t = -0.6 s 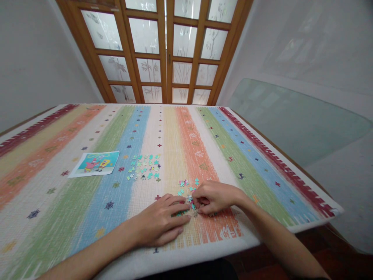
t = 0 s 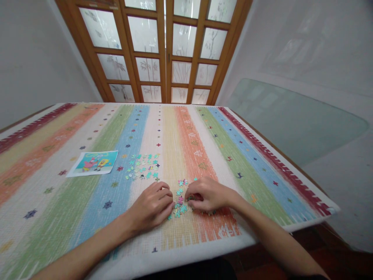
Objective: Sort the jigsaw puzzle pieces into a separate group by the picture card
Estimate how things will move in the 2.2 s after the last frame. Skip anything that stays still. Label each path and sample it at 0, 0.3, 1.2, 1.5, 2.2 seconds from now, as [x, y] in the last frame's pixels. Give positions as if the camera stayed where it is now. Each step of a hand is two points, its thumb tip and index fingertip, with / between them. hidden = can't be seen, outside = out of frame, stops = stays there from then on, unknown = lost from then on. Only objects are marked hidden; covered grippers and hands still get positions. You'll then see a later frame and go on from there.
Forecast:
small turquoise jigsaw piece: [186, 200] [188, 199] [190, 201] [190, 204] [189, 187]
right hand: [192, 203]/[186, 204] [194, 202]/[189, 201] [194, 206]/[189, 202] [195, 208]/[188, 208] [192, 190]/[196, 190]

